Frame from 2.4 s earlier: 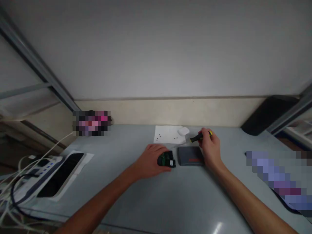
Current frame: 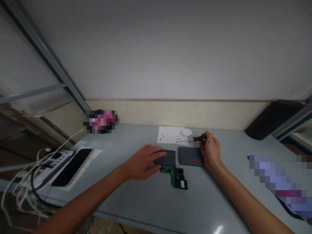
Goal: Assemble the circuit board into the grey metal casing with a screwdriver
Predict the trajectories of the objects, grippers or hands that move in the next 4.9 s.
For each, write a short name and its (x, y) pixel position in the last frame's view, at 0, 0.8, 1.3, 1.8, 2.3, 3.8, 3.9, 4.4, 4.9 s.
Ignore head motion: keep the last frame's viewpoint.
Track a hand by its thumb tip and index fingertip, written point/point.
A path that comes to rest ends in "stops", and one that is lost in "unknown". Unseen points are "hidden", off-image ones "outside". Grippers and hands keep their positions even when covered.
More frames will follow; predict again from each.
green circuit board: (176, 177) (177, 177) (177, 174) (175, 173) (174, 174) (175, 170) stops
black and yellow screwdriver: (199, 138) (196, 140) (192, 145) (188, 147) (189, 148) (190, 146) (190, 145) (190, 143) (190, 139)
left hand: (159, 167)/(167, 156) (167, 172)/(174, 165) (173, 174)/(177, 170) (170, 171)/(175, 169) (172, 173)/(175, 170) (165, 165)/(172, 162) (161, 159)/(167, 155) (156, 155)/(159, 147) (156, 156)/(160, 150)
right hand: (206, 132)/(203, 137) (201, 134)/(198, 139) (195, 140)/(193, 143) (191, 144)/(190, 147) (192, 144)/(191, 146) (193, 141)/(192, 145) (194, 141)/(192, 144) (193, 139)/(192, 141) (195, 134)/(193, 138)

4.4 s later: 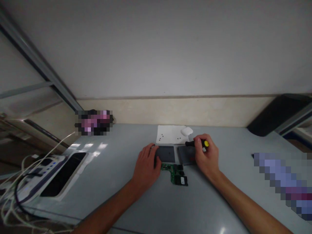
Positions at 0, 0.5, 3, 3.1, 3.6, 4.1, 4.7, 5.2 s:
green circuit board: (177, 174) (177, 174) (177, 174) (177, 174) (179, 179) (177, 179) (172, 158) (170, 158)
black and yellow screwdriver: (192, 144) (192, 139) hidden (205, 144) (194, 168) (192, 174) (188, 162) (188, 162)
grey casing cover with red lettering: (189, 155) (190, 155) (197, 155) stops

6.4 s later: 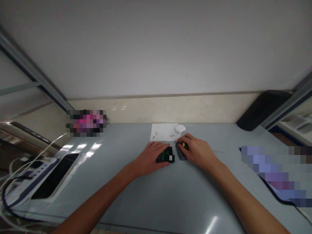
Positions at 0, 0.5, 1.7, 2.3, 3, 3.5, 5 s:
black and yellow screwdriver: (191, 146) (192, 139) (193, 131) (190, 132) (190, 137) (187, 139) (182, 146)
left hand: (170, 165)/(172, 146) (171, 163)/(171, 146) (170, 163)/(171, 144) (170, 163)/(170, 145) (167, 152)/(167, 148) (165, 150)/(165, 150) (170, 162)/(169, 150)
right hand: (180, 144)/(178, 143) (185, 140)/(179, 135) (195, 125)/(194, 128) (193, 126)/(191, 129) (196, 127)/(191, 134) (192, 129)/(188, 136) (181, 139)/(182, 144)

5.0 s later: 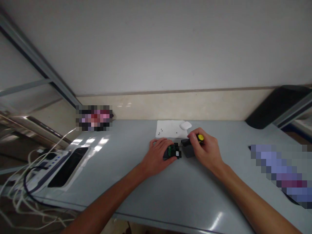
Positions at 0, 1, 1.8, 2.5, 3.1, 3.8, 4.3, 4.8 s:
black and yellow screwdriver: (189, 142) (181, 131) (183, 131) (183, 133) (183, 132) (184, 135) (183, 135) (183, 132)
right hand: (188, 135)/(189, 140) (186, 118)/(175, 124) (187, 121)/(179, 125) (189, 118)/(178, 123) (189, 119)/(183, 121) (183, 125)/(187, 130) (183, 124)/(187, 128) (187, 119)/(184, 123)

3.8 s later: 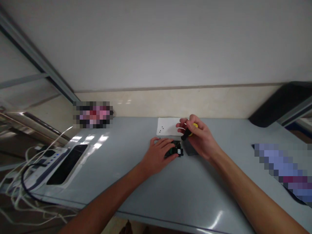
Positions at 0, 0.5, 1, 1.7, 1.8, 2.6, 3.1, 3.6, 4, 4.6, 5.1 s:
right hand: (186, 122)/(190, 127) (186, 121)/(190, 125) (191, 116)/(187, 120) (190, 116)/(186, 121) (188, 118)/(189, 123) (187, 120)/(192, 124) (191, 119)/(193, 125) (189, 117)/(189, 123) (197, 112)/(188, 122) (196, 113)/(188, 123) (186, 119)/(188, 127)

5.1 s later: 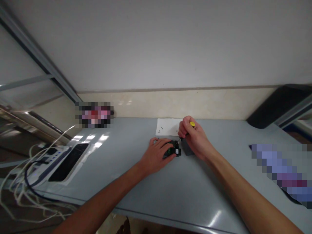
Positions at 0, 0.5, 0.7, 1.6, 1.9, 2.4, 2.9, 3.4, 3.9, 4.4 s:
black and yellow screwdriver: (185, 133) (187, 132) (186, 129) (187, 132) (185, 131) (183, 130) (184, 130) (184, 131) (194, 125) (193, 124)
left hand: (175, 155)/(174, 148) (175, 155)/(174, 148) (175, 155)/(174, 148) (175, 155)/(174, 148) (176, 154)/(174, 148) (176, 154)/(175, 148) (176, 154)/(174, 148) (176, 155)/(174, 148) (175, 155)/(175, 148) (171, 149)/(175, 145)
right hand: (183, 119)/(185, 127) (187, 118)/(189, 125) (193, 112)/(183, 117) (192, 114)/(189, 124) (188, 119)/(189, 124) (188, 118)/(185, 122) (187, 117)/(181, 120) (184, 119)/(181, 120) (197, 115)/(198, 121) (196, 116)/(196, 119)

